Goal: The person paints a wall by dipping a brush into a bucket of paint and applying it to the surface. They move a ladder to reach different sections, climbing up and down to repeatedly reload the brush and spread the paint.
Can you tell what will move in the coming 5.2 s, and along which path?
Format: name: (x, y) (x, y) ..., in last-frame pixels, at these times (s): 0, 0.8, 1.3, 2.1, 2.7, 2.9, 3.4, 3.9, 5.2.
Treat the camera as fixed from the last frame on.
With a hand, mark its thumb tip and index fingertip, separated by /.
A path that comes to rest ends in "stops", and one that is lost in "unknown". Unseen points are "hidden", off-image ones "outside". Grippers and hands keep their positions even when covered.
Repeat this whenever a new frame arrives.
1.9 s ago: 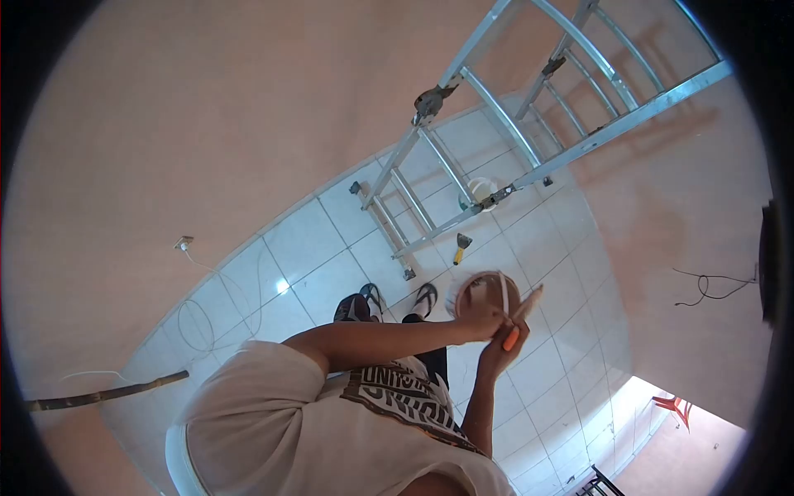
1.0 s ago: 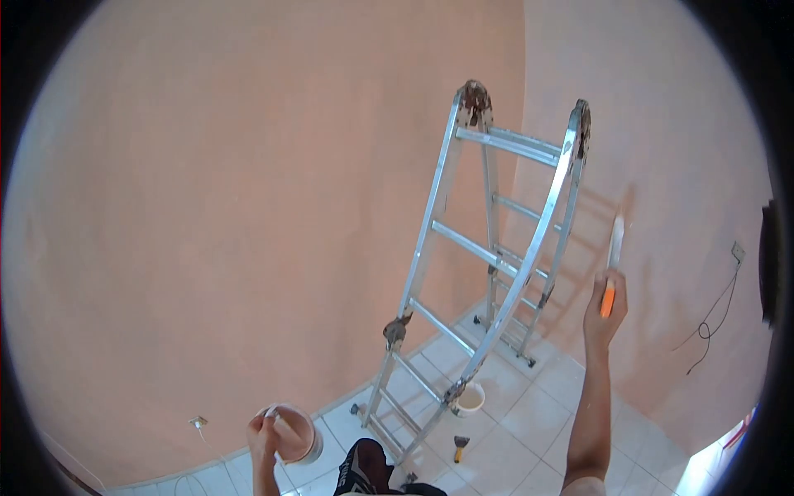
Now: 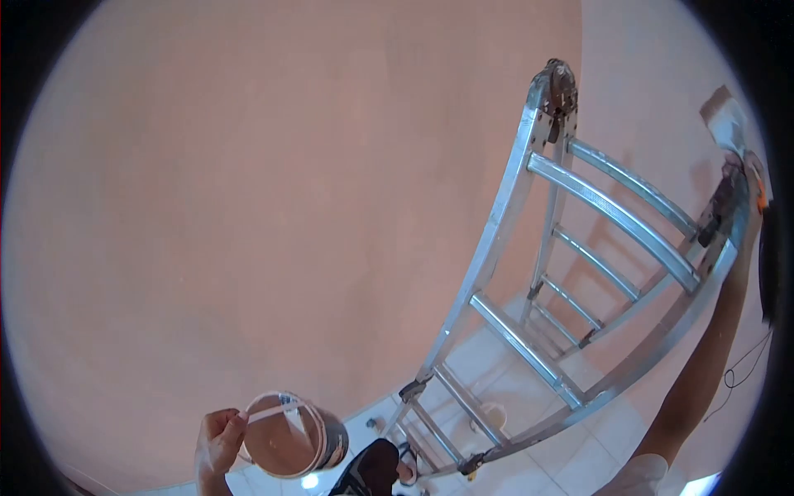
paint bucket with white handle: (294, 435) (324, 353) (339, 296) hidden hidden hidden hidden hidden hidden
wide paintbrush with orange-tipped handle: (736, 146) (733, 148) (730, 148) hidden hidden (732, 119) (731, 115) (726, 115) (554, 69)
left hand: (241, 411)/(243, 435) (199, 269)/(206, 309) (208, 220)/(218, 230) unknown
right hand: (737, 152)/(732, 144) (747, 164)/(743, 157) (750, 186)/(745, 178) unknown

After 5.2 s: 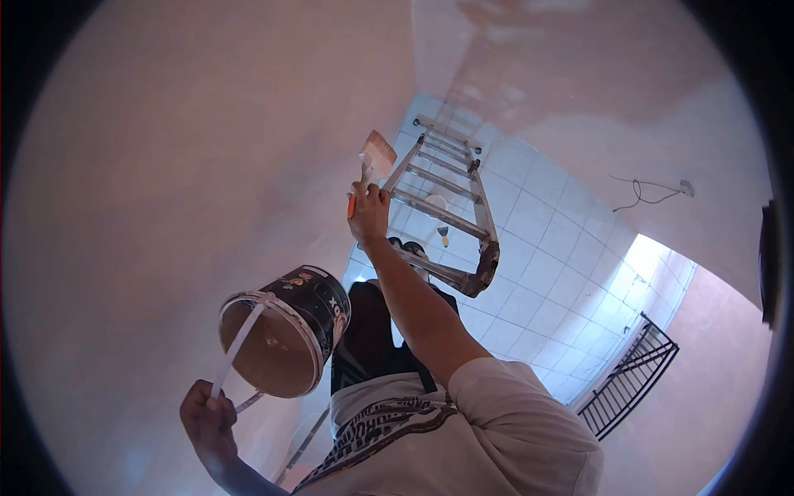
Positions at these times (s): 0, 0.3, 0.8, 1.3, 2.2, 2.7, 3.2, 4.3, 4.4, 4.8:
paint bucket with white handle: (283, 332) (274, 325) (255, 320) (242, 321) (261, 314) (261, 359) (259, 352) (147, 491) (151, 494) (218, 471)
wide paintbrush with orange-tipped handle: (370, 171) (364, 171) (362, 173) (362, 175) (356, 177) (362, 175) (359, 174) (327, 157) (322, 146) (276, 143)
left hand: (208, 396)/(217, 403) (236, 392)/(237, 397) (234, 371)/(233, 377) (228, 368)/(228, 372) (244, 366)/(257, 373) (245, 391)/(259, 393) (245, 382)/(255, 383) outside/(156, 482) outside/(156, 482) (180, 462)/(199, 446)
right hand: (351, 198)/(354, 186) (344, 201)/(348, 190) (343, 204)/(347, 193) (345, 204)/(350, 193) (343, 211)/(347, 199) (345, 205)/(350, 192) (344, 203)/(348, 191) (315, 206)/(313, 190) (304, 196)/(304, 180) (276, 166)/(265, 142)

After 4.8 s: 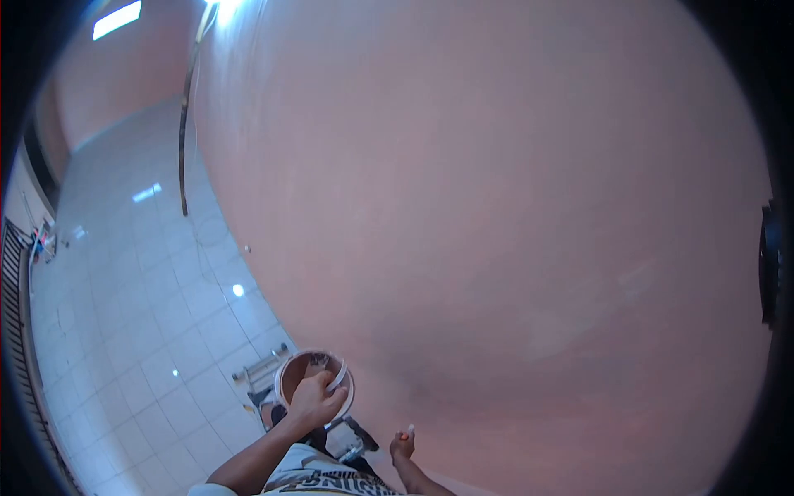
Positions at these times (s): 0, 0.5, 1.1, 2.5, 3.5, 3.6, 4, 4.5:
paint bucket with white handle: (315, 387) (304, 372) (320, 375) (336, 398) (337, 397) (338, 398) (339, 401) (341, 404)
wide paintbrush with orange-tipped handle: (408, 434) (395, 433) (364, 415) (376, 413) (328, 408) (328, 410) (360, 418) (368, 426)
left hand: (344, 389)/(335, 387) (337, 384)/(333, 384) (338, 389)/(337, 389) (316, 386)/(311, 381) (318, 388)/(318, 383) (319, 390)/(318, 384) (320, 392)/(320, 387) (323, 396)/(322, 392)
right hand: (398, 430)/(412, 427) (390, 440)/(393, 438) (355, 417)/(360, 418) (368, 423)/(377, 413) (330, 414)/(329, 408) (330, 416)/(331, 411) (371, 424)/(373, 420) (382, 439)/(382, 435)

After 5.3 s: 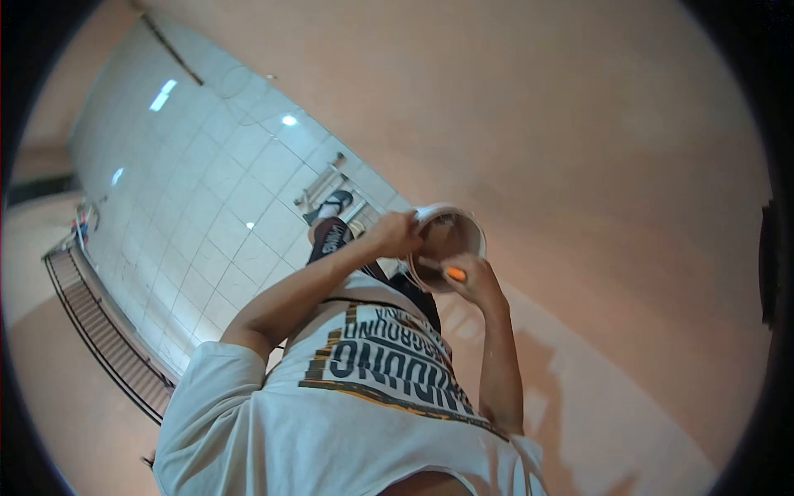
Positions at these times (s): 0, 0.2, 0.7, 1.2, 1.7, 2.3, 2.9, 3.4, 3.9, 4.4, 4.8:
paint bucket with white handle: (444, 247) (440, 244) (441, 244) (439, 247) (436, 246) (428, 247) (431, 247) (430, 245) (428, 244) (426, 240) (436, 241)
wide paintbrush with orange-tipped handle: (443, 268) (471, 266) (483, 263) (489, 259) (464, 130) outside outside hidden hidden (293, 34) hidden
right hand: (448, 275)/(445, 264) (476, 277)/(477, 267) (499, 282)/(496, 273) (507, 284)/(504, 273) (499, 154)/(502, 142) outside outside unknown

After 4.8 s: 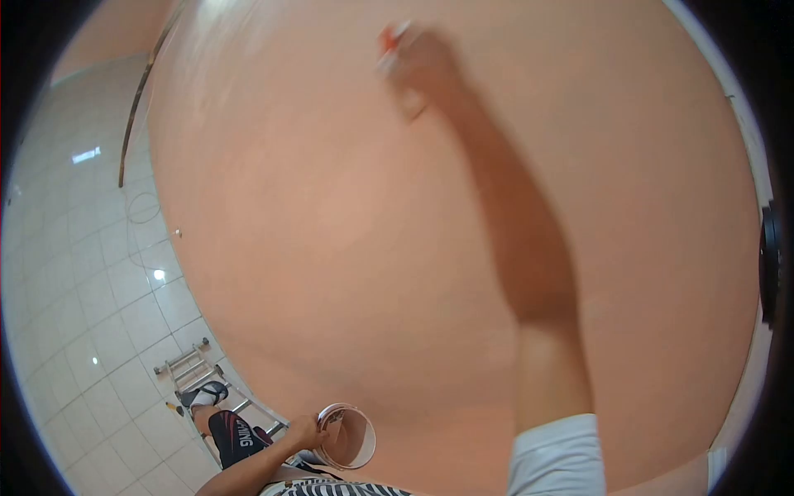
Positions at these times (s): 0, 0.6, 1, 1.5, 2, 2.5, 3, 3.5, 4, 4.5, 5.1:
wide paintbrush with orange-tipped handle: (398, 64) (294, 145) (490, 6) (446, 32) (297, 200) (352, 101) (281, 271) (502, 84) (318, 302) (590, 92) (698, 122)
right hand: (381, 49)/(391, 55) (286, 156)/(281, 154) outside/(473, 8) (427, 11)/(437, 14) (271, 239)/(287, 213) (347, 85)/(362, 89) (253, 280)/(264, 273) (495, 64)/(516, 85) (314, 309)/(315, 307) (555, 102)/(565, 104) (699, 106)/(699, 113)

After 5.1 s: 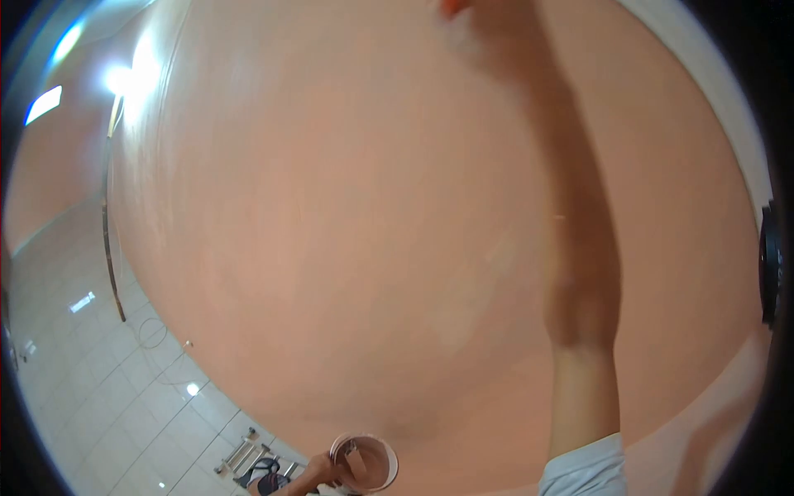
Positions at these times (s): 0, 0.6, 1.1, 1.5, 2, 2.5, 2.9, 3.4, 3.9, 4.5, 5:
paint bucket with white handle: (363, 464) (372, 459) (379, 460) (380, 459) (379, 460) (377, 462) stops
wide paintbrush with orange-tipped handle: (459, 19) (413, 446) (378, 472) (375, 474) (385, 469) (412, 466) (412, 466) (445, 405) (408, 288) (377, 328) (554, 62)
right hand: (445, 5)/(455, 10) (423, 451)/(420, 446) (386, 476)/(381, 474) (382, 479)/(376, 477) (392, 474)/(387, 471) (433, 471)/(432, 466) (434, 476)/(431, 471) (477, 421)/(472, 414) (414, 293)/(413, 283) (383, 342)/(378, 332) (549, 58)/(554, 66)

